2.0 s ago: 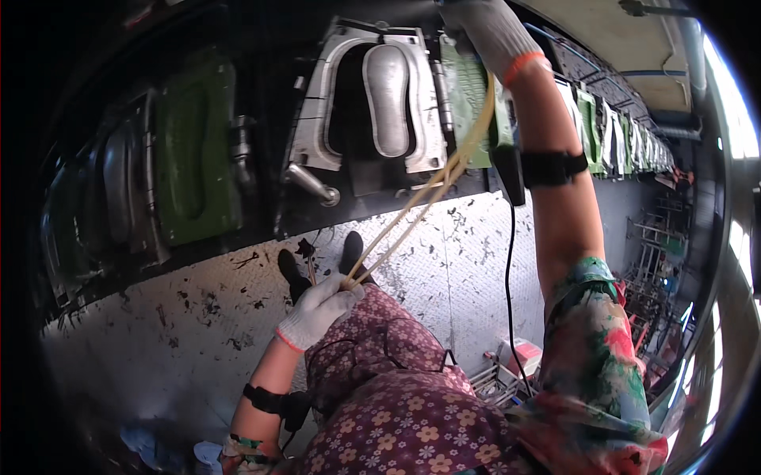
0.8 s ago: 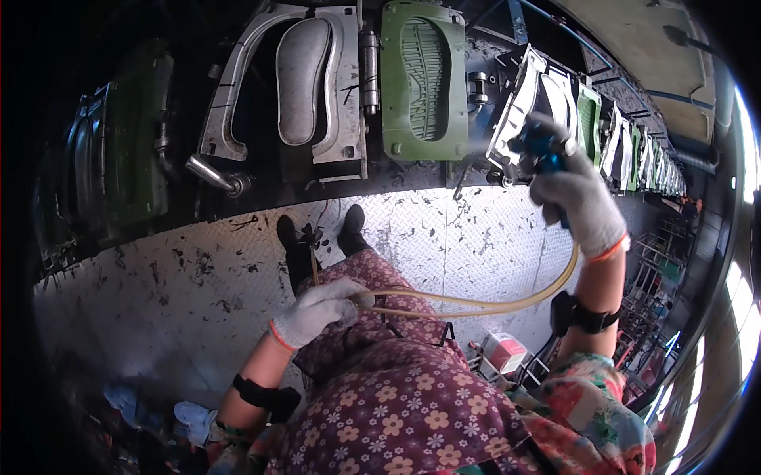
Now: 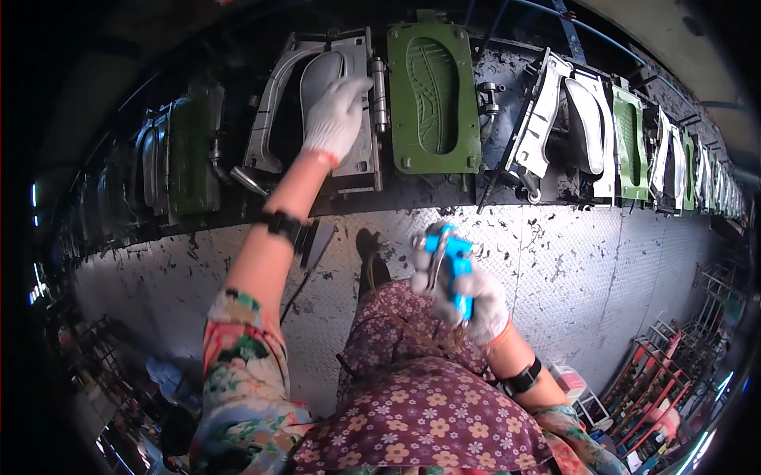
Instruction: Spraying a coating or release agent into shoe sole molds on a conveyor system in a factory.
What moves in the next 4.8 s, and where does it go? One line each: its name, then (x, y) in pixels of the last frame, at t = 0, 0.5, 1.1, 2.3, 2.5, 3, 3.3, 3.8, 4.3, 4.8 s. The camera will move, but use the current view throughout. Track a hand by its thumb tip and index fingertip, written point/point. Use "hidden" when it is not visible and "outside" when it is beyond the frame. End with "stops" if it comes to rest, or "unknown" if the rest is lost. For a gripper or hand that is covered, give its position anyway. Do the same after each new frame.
blue spray gun: (453, 264) (500, 274) (587, 218) (656, 118) (665, 138) (679, 175) (711, 162) (653, 212) (535, 252) (449, 261)
yellow twin hose: (449, 338) (469, 325) (558, 320) (651, 229) (660, 214) (669, 278) (678, 230) hidden hidden hidden
left hand: (355, 98)/(366, 83) (358, 118)/(379, 119) (502, 339)/(518, 335) (559, 291)/(565, 290) (607, 263)/(610, 259) (597, 297)/(597, 293) (608, 281)/(608, 273) (656, 259)/(648, 237) (555, 298)/(547, 292) (479, 307)/(477, 294)
right hand: (460, 282)/(433, 237) (511, 300)/(479, 244) (579, 245)/(582, 189) (655, 137)/(650, 121) (669, 92)/(666, 71) (680, 192)/(676, 165) (716, 165)/(710, 145) (657, 228)/(654, 190) outside outside

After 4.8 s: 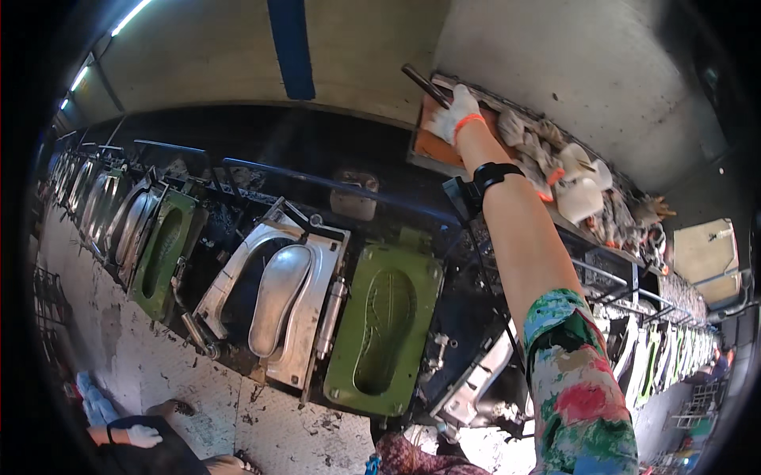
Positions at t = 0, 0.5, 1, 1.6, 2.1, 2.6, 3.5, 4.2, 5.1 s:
blue spray gun: (372, 464) (403, 474) outside outside outside outside outside (640, 413) (687, 334)
yellow twin hose: hidden hidden hidden hidden outside hidden hidden hidden (659, 412)
dark metal hatchet: (435, 93) (500, 117) (630, 353) (554, 450) (559, 411) (559, 425) (617, 212) hidden hidden
left hand: outside outside outside outside outside outside outside (638, 442)/(632, 430) (602, 459)/(603, 461)
right hand: (454, 87)/(437, 97) (509, 118)/(505, 116) (616, 324)/(604, 318) (570, 444)/(569, 429) (574, 407)/(576, 394) (583, 418)/(580, 404) (587, 236)/(578, 223) (647, 419)/(643, 394) (686, 333)/(684, 331)

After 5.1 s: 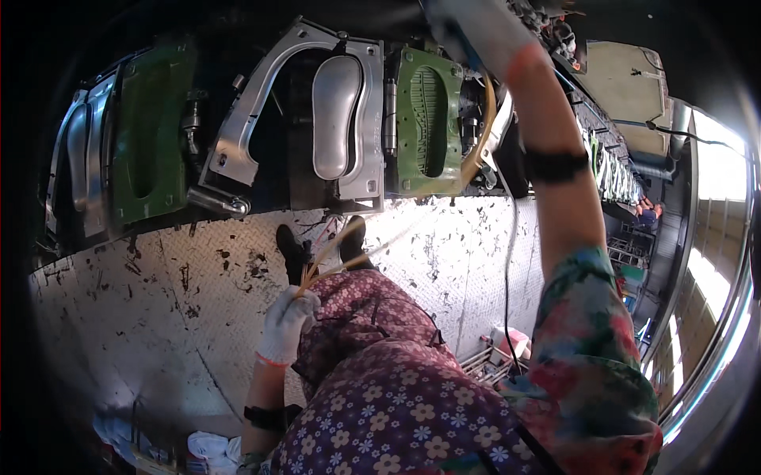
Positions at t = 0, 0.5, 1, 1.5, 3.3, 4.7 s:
blue spray gun: (442, 18) (442, 58) (496, 140) (567, 114) (595, 144) (612, 147)
yellow twin hose: (410, 214) (431, 219) (495, 268) (508, 207) (590, 222) (587, 195)
left hand: (305, 300)/(314, 305) (317, 298)/(323, 293) (378, 296)/(380, 276) (407, 298)/(403, 283) (554, 241)/(548, 231) (567, 239)/(568, 227)
right hand: (433, 11)/(429, 12) (432, 81)/(430, 55) (498, 157)/(485, 131) (574, 95)/(564, 79) (596, 154)/(592, 138) (608, 156)/(613, 136)

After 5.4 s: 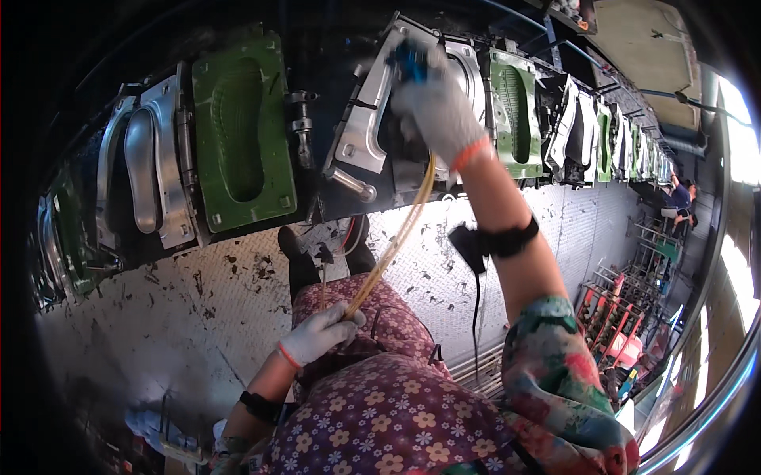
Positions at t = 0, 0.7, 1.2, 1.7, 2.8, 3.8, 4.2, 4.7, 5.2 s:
blue spray gun: (410, 63) (511, 170) (554, 141) (587, 118) (634, 143) (636, 162) (655, 131) (638, 211) (648, 240)
yellow twin hose: (402, 237) (510, 274) (568, 212) (572, 223) (623, 215) (638, 219) (633, 191) (641, 238) (638, 264)
left hand: (351, 328)/(360, 323) (396, 305)/(401, 295) (500, 269)/(489, 247) (496, 265)/(485, 251) (578, 229)/(569, 220) (602, 227)/(596, 220) (606, 229)/(599, 221) (591, 129)/(591, 125) (593, 187)/(595, 188)
right hand: (402, 97)/(403, 55) (515, 186)/(504, 146) (580, 78)/(571, 44) (584, 130)/(585, 101) (633, 160)/(627, 137) (638, 171)/(632, 152) (651, 135)/(650, 127) (644, 218)/(632, 197) (651, 247)/(646, 228)

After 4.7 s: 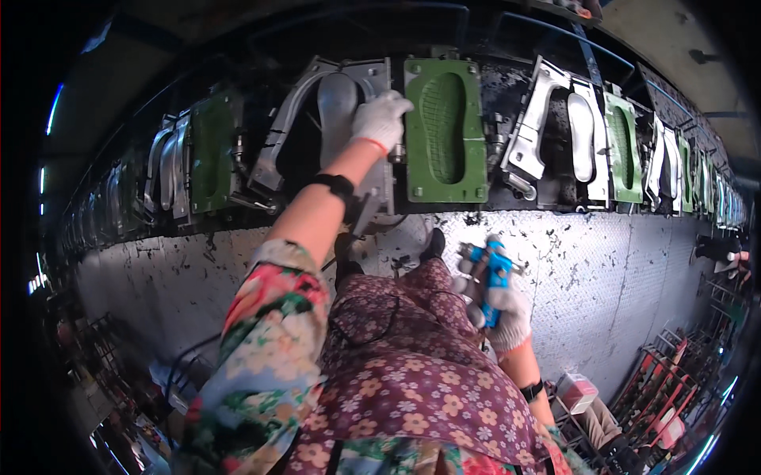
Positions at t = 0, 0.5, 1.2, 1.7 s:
blue spray gun: (495, 273) (474, 353) (494, 388) (519, 362)
yellow twin hose: (482, 342) (405, 393) (406, 394) (444, 396)
left hand: (396, 115)/(411, 109) (391, 217)/(405, 219) (269, 159)/(272, 156) (322, 202)/(321, 189)
right hand: (496, 292)/(494, 239) (453, 375)/(501, 320) (476, 402)/(519, 357) (503, 380)/(536, 330)

